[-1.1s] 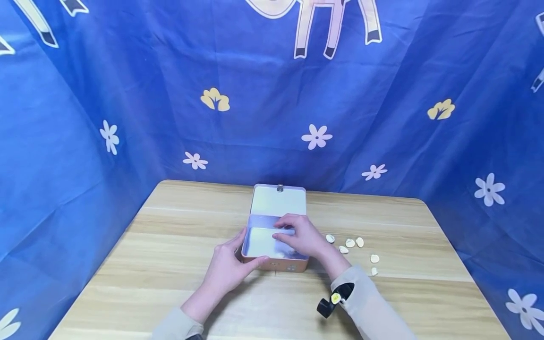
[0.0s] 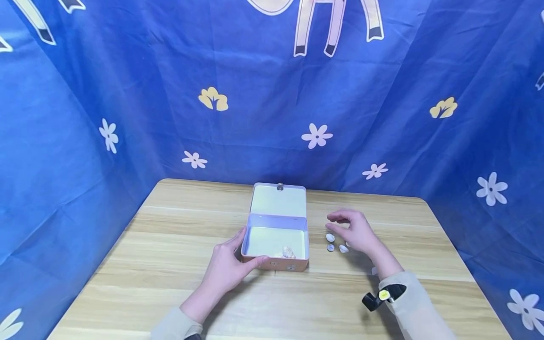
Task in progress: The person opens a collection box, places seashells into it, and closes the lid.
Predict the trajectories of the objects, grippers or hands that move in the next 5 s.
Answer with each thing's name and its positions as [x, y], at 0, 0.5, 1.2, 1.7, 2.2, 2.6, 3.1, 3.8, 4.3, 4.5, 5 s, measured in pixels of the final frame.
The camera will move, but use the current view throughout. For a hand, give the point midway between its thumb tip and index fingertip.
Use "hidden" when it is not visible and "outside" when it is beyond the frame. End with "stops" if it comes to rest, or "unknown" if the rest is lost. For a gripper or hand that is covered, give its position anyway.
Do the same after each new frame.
white seashell: [331, 237] [331, 237] [330, 237] [330, 234] [332, 229] [327, 225] [310, 222] [289, 225] [279, 230] [276, 232] [275, 234]
right hand: [313, 223] [316, 233] [314, 239] [314, 238] [316, 232] [311, 227] [294, 226] [272, 230] [262, 234] [259, 235] [258, 238]

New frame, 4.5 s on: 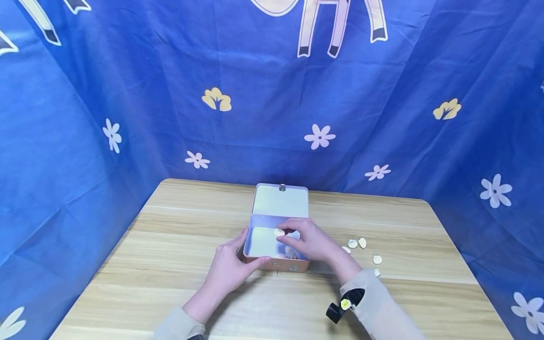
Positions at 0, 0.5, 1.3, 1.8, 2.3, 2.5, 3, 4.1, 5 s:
white seashell: [279, 232] [277, 235] [272, 247] stops
small dark round seashell: [333, 248] [333, 248] [333, 248] [333, 248] [333, 248] [333, 248] [333, 247] [330, 242] [321, 236]
right hand: [262, 236] [260, 238] [269, 233] [296, 230] [316, 236] [316, 240] [316, 248] [313, 244] [302, 238]

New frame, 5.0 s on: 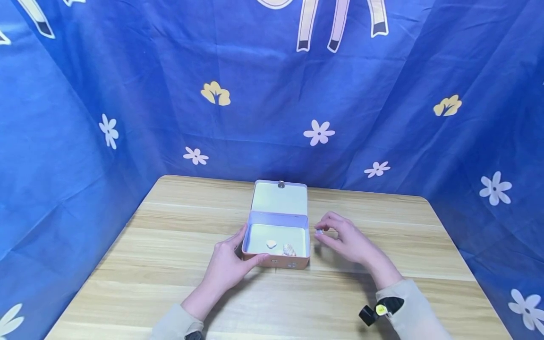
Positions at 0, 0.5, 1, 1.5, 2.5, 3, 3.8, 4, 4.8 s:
small dark round seashell: [320, 232] [300, 228] [285, 227] stops
right hand: [301, 234] [283, 230] [269, 229] [263, 232] [304, 230] [327, 233] [336, 241] [339, 241] [341, 242]

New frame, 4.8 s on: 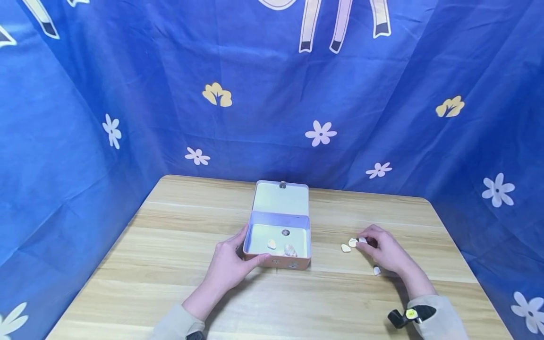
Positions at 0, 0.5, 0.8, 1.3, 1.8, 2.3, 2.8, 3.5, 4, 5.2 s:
cream oval seashell: [362, 240] [353, 231] [343, 229] [321, 224] [300, 225] [286, 230] [272, 241] stops
right hand: [343, 242] [336, 234] [324, 231] [301, 226] [280, 229] [267, 233] [263, 233] [293, 231] [314, 234] [335, 242]

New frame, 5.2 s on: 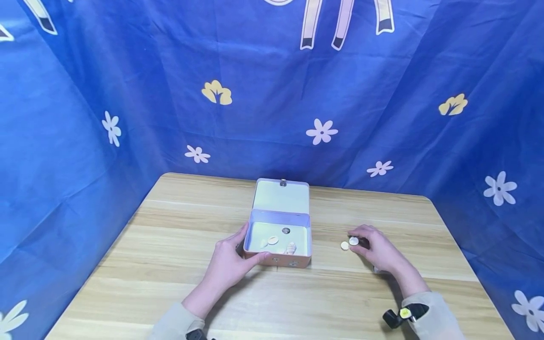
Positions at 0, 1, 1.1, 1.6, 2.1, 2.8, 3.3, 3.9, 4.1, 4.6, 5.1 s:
white oval seashell: [354, 241] [357, 237] [357, 236] [349, 233] [332, 228] [312, 224] [298, 224] [286, 228] [283, 229] [291, 237] [291, 237]
right hand: [336, 241] [338, 238] [338, 237] [330, 234] [313, 230] [291, 225] [278, 226] [267, 230] [266, 231] [264, 232] [274, 228]

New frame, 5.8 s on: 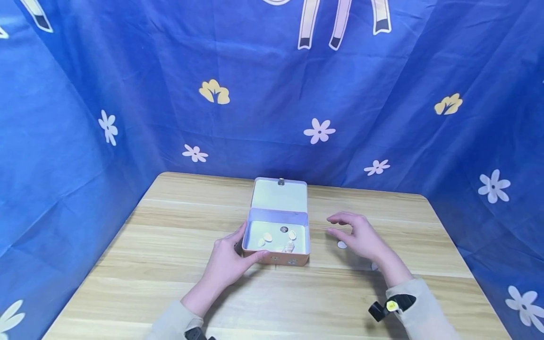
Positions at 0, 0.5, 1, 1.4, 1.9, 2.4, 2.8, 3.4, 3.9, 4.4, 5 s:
white rounded seashell: [342, 245] [342, 245] [343, 244] [342, 243] [343, 236] [338, 229] [327, 226] [308, 222] [291, 223] [281, 226] hidden
right hand: [314, 227] [327, 235] [327, 243] [326, 246] [327, 237] [321, 230] [310, 227] [290, 223] [273, 227] [263, 230] [265, 229]

